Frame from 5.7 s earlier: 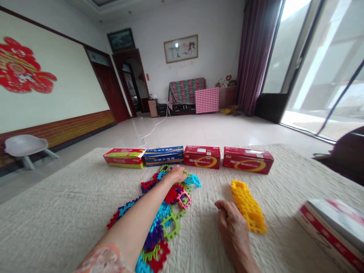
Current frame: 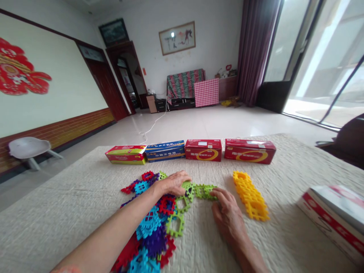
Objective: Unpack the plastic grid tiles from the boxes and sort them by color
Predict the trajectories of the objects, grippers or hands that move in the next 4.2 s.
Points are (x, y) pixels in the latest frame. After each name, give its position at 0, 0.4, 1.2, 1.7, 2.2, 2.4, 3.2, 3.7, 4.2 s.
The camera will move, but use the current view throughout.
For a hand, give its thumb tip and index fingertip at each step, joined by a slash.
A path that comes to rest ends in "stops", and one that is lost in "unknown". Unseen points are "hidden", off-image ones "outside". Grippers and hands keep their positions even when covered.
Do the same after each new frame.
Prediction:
green lattice tile: (207, 192) (209, 192) (218, 184) stops
green patterned tile: (188, 188) (193, 188) (207, 193) (207, 205) (207, 205) (207, 205) hidden hidden hidden
green window tile: (163, 176) (163, 176) (163, 176) (165, 176) (167, 175) (179, 175) (209, 192) (204, 196) (204, 196)
left hand: (182, 191)/(193, 185) (187, 190)/(195, 180) (210, 195)/(206, 196) (170, 183)/(176, 176) (168, 180)/(174, 171) (184, 180)/(186, 170) (203, 190)/(203, 183) (200, 207)/(205, 200) (172, 218)/(178, 208)
right hand: (218, 203)/(209, 195) (218, 204)/(210, 193) (219, 200)/(213, 193) (217, 200)/(212, 194) (218, 200)/(213, 194) (219, 200)/(213, 193) (222, 203)/(217, 187) (217, 203)/(214, 189) (181, 233)/(175, 233)

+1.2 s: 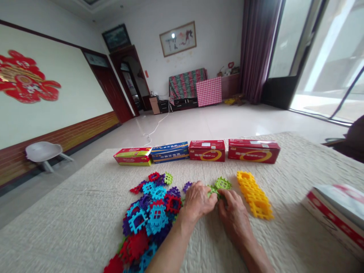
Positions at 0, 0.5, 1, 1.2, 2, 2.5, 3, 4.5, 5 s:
green grid tile: hidden hidden hidden hidden hidden hidden hidden (166, 241) (199, 199)
green patterned tile: (212, 193) (212, 204) (212, 204) (212, 204) hidden hidden hidden hidden hidden
green window tile: (168, 179) (171, 178) (173, 176) (184, 176) (213, 193) (209, 196) (209, 196) hidden hidden
left hand: (215, 195)/(211, 196) (176, 183)/(181, 177) (174, 181)/(179, 172) (189, 181)/(191, 171) (207, 191)/(208, 183) (205, 207)/(210, 200) (179, 217)/(185, 207) (158, 237)/(170, 213) (158, 237)/(169, 214)
right hand: (223, 200)/(218, 193) (222, 200)/(217, 194) (223, 200)/(218, 194) (224, 200)/(218, 193) (227, 203)/(222, 187) (222, 203)/(219, 189) (188, 230)/(183, 231) (177, 249)/(168, 235) (202, 209)/(202, 199)

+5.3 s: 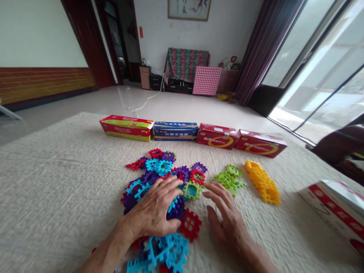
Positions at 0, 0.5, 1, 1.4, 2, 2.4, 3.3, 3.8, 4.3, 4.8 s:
red arch frame tile: (197, 177) (197, 177) (197, 177) (197, 177) (199, 186) (195, 190) (197, 191) stops
green arch frame tile: (192, 190) (193, 196) (213, 186) (219, 182) hidden hidden hidden hidden hidden hidden
green square grid tile: hidden (172, 185) (172, 185) (172, 185) (172, 185) (172, 185) (162, 174) (160, 172) (160, 172) (160, 175)
left hand: (170, 220)/(183, 196) (165, 214)/(175, 195) (173, 208)/(180, 195) (170, 197)/(167, 200) (158, 190)/(163, 190) (156, 187)/(162, 186) (148, 177)/(151, 180) (146, 177)/(149, 178) stops
right hand: (212, 207)/(203, 196) (202, 214)/(190, 206) (218, 200)/(212, 197) (210, 210)/(198, 203) (197, 222)/(184, 213) (193, 214)/(183, 208) (164, 183)/(164, 185) (162, 172)/(158, 168) (161, 177)/(159, 168) (160, 179)/(161, 172)

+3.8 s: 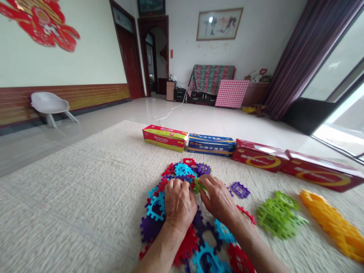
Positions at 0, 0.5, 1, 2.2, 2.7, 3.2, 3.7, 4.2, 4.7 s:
red arch frame tile: (246, 215) (246, 215) (246, 215) (246, 215) (246, 215) (246, 215) (246, 215) (246, 215) (235, 210)
green square grid tile: (198, 186) (198, 187) (199, 189) hidden (262, 195) hidden hidden hidden hidden
green open frame tile: hidden hidden hidden (212, 170) (209, 169) (223, 170) (272, 219) (268, 221) (268, 221)
left hand: (187, 190)/(189, 190) (187, 189)/(189, 191) (187, 189)/(190, 191) (191, 190)/(193, 187) (190, 190)/(193, 188) (191, 190)/(193, 188) (201, 191)/(199, 188) (256, 235)/(245, 218) (243, 222)/(243, 211)
right hand: (202, 187)/(197, 182) (200, 191)/(197, 181) (199, 193)/(199, 186) (243, 185)/(240, 174) (206, 174)/(204, 163) (229, 177)/(221, 164) (280, 230)/(277, 213) (276, 230)/(275, 216) (274, 229)/(270, 213)

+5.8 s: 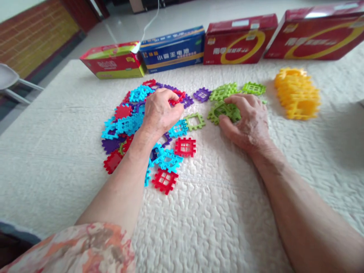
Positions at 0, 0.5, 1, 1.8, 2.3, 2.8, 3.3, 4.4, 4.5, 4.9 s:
purple window tile: (202, 95) (202, 95) (202, 95) (202, 95) (212, 91) (193, 102) (178, 98) hidden hidden hidden
green hollow frame tile: (195, 121) (195, 121) (198, 119) (199, 117) (227, 107) hidden hidden hidden hidden hidden
red window tile: (185, 147) (185, 147) (185, 147) (185, 147) (185, 147) (185, 147) (199, 163) (161, 146) (161, 147) (155, 139)
red four-pane tile: (164, 180) (164, 180) (164, 180) (164, 180) (164, 180) (164, 180) (166, 190) hidden hidden hidden
bunch of light blue frame tiles: (168, 159) (168, 159) (168, 159) (168, 159) (168, 159) (168, 159) (153, 154) (139, 148) (139, 149) (129, 127)
left hand: (176, 106)/(179, 105) (190, 116)/(189, 105) (191, 128)/(201, 117) (193, 122)/(204, 112) (224, 89)/(226, 83) (192, 105)/(196, 101) (210, 167)/(212, 144) (185, 184)/(190, 163) (186, 189)/(190, 169) (153, 120)/(158, 111)
right hand: (223, 118)/(222, 104) (224, 118)/(224, 103) (225, 118)/(224, 103) (226, 117)/(226, 102) (231, 117)/(229, 96) (218, 119)/(216, 113) (219, 119)/(216, 112) (220, 116)/(217, 110) stops

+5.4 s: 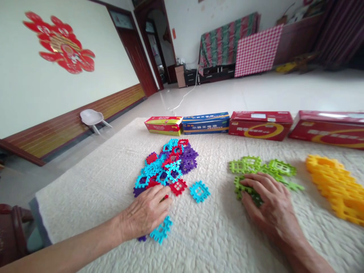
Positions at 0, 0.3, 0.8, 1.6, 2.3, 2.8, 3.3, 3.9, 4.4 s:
green lattice tile: (282, 168) (282, 168) (282, 168) (282, 168) (282, 168) (282, 168) (282, 168) (282, 168) (273, 169)
green toothed tile: hidden hidden hidden (161, 200) (231, 166) (232, 165) (238, 163) hidden hidden
left hand: (167, 209)/(171, 206) (164, 204)/(170, 205) (162, 202)/(171, 197) (159, 205)/(160, 203) (227, 173)/(231, 162) (242, 172)/(243, 168) (237, 172)/(241, 165) (236, 167)/(240, 164) (239, 169)/(239, 160)
right hand: (245, 190)/(241, 185) (245, 191)/(241, 185) (244, 191)/(241, 186) (245, 190)/(241, 185) (246, 191)/(242, 184) (244, 193)/(243, 179) (255, 191)/(257, 178) (255, 195)/(251, 178) (264, 171)/(270, 162)

